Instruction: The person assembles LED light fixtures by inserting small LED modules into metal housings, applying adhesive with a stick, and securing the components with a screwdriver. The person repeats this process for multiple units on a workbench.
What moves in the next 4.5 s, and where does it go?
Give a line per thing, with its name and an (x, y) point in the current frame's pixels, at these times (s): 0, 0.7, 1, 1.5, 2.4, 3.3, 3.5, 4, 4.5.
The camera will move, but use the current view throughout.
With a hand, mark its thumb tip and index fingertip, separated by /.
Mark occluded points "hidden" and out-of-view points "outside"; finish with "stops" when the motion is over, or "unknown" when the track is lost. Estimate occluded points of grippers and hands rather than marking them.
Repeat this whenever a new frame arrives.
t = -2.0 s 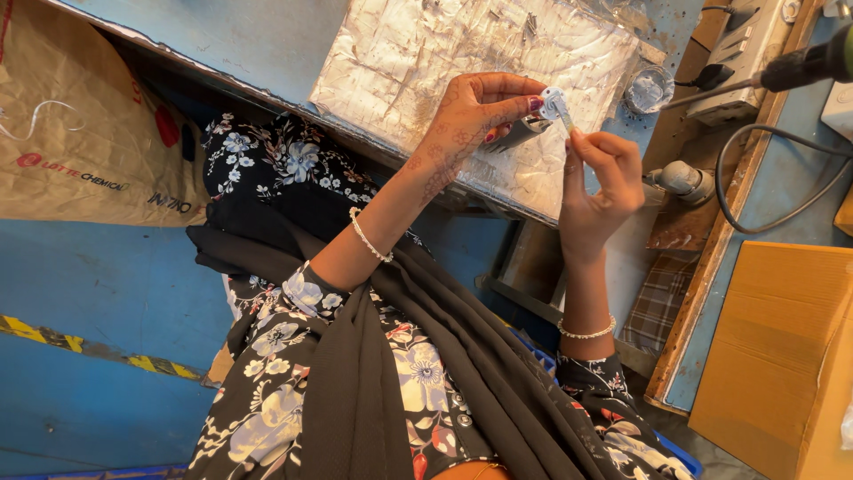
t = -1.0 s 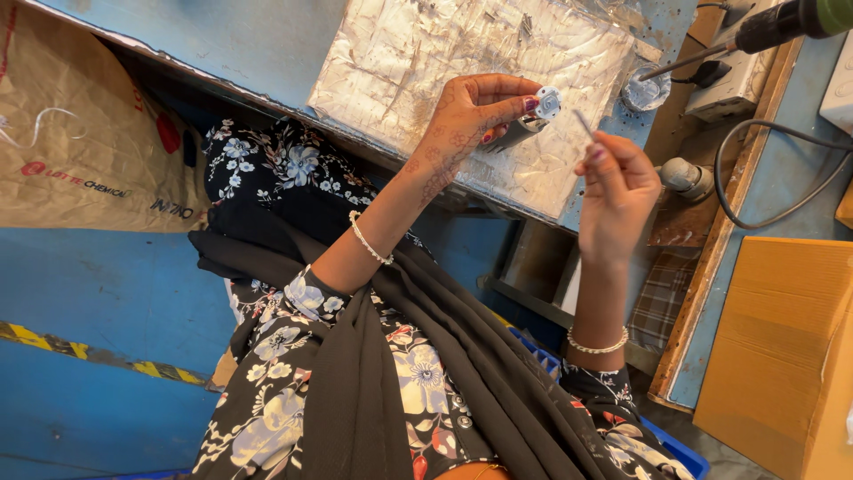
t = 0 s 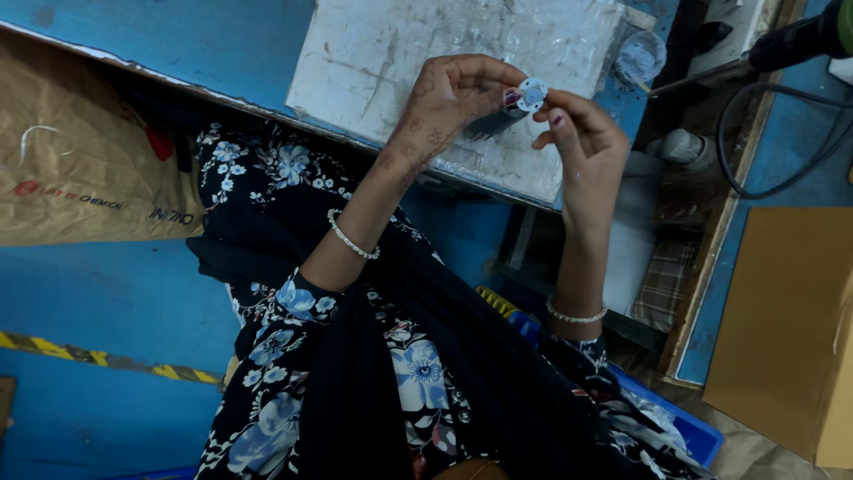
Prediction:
small round white LED module: (532, 95) (531, 100) (531, 99) (528, 101) (523, 102) (520, 97) (521, 95) (514, 91) (511, 90)
left hand: (514, 96)/(520, 78) (513, 106)/(522, 80) (508, 113)/(519, 90) (494, 118)/(513, 99) (502, 110)/(500, 99) (510, 103)/(500, 102) (508, 99)/(500, 95) (504, 96)/(494, 90) (501, 94)/(492, 85)
right hand: (555, 114)/(548, 99) (551, 102)/(546, 95) (555, 96)/(545, 91) (552, 95)/(544, 94) (534, 109)/(541, 95) (533, 105)/(537, 97) (533, 98)/(536, 93) (531, 91)/(529, 89) (527, 91)/(526, 87)

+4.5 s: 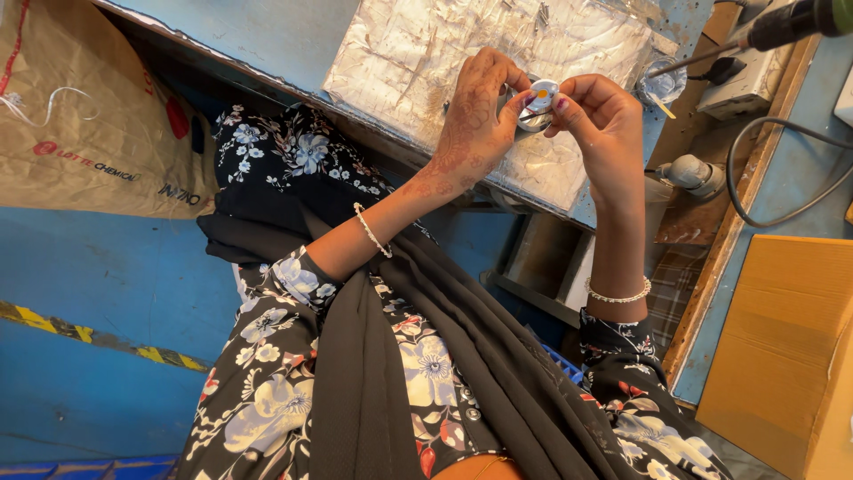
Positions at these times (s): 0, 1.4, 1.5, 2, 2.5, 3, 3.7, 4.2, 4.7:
small round white LED module: (542, 95) (539, 106) (537, 107) (532, 117) (530, 114) (553, 128) (544, 145) (514, 136) (511, 138)
cylindrical metal light housing: (528, 109) (528, 109) (528, 109) (537, 121) (537, 118) (568, 124) (560, 137) (531, 123) (534, 119)
left hand: (531, 98)/(524, 88) (524, 161)/(543, 111) (525, 160)/(544, 114) (524, 161)/(533, 122) (525, 156)/(528, 117) (538, 178)/(551, 131) (531, 188)/(541, 148) (500, 173)/(511, 137) (499, 176)/(516, 130)
right hand: (558, 97)/(556, 94) (553, 107)/(550, 108) (553, 108)/(550, 110) (549, 117)/(551, 110) (576, 121)/(567, 121) (505, 176)/(504, 158) (503, 186)/(500, 169) (501, 177)/(528, 113) (497, 172)/(522, 112)

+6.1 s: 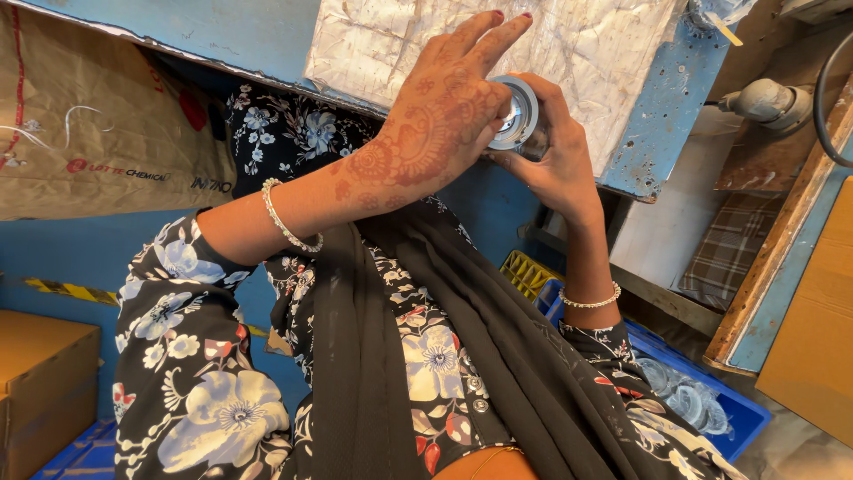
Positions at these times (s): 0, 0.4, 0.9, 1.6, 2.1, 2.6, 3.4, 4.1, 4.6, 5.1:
left hand: (491, 120)/(490, 115) (495, 125)/(500, 105) (491, 123)/(505, 98) (484, 121)/(505, 82) (486, 124)/(500, 101) (486, 123)/(509, 91) (493, 127)/(503, 100) (496, 116)/(517, 84) (490, 131)/(502, 91) (490, 116)/(500, 94)

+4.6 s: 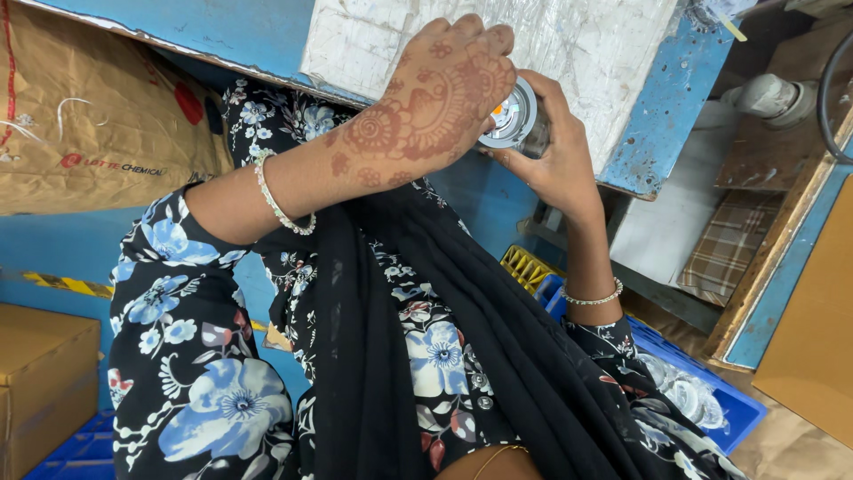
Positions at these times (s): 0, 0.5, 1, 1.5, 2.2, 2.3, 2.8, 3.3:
left hand: (487, 119)/(498, 78) (487, 104)/(496, 80) (491, 110)/(503, 77) (474, 165)/(491, 108) (481, 118)/(491, 88) (485, 117)/(492, 89) (493, 109)/(506, 83) (487, 110)/(500, 84)

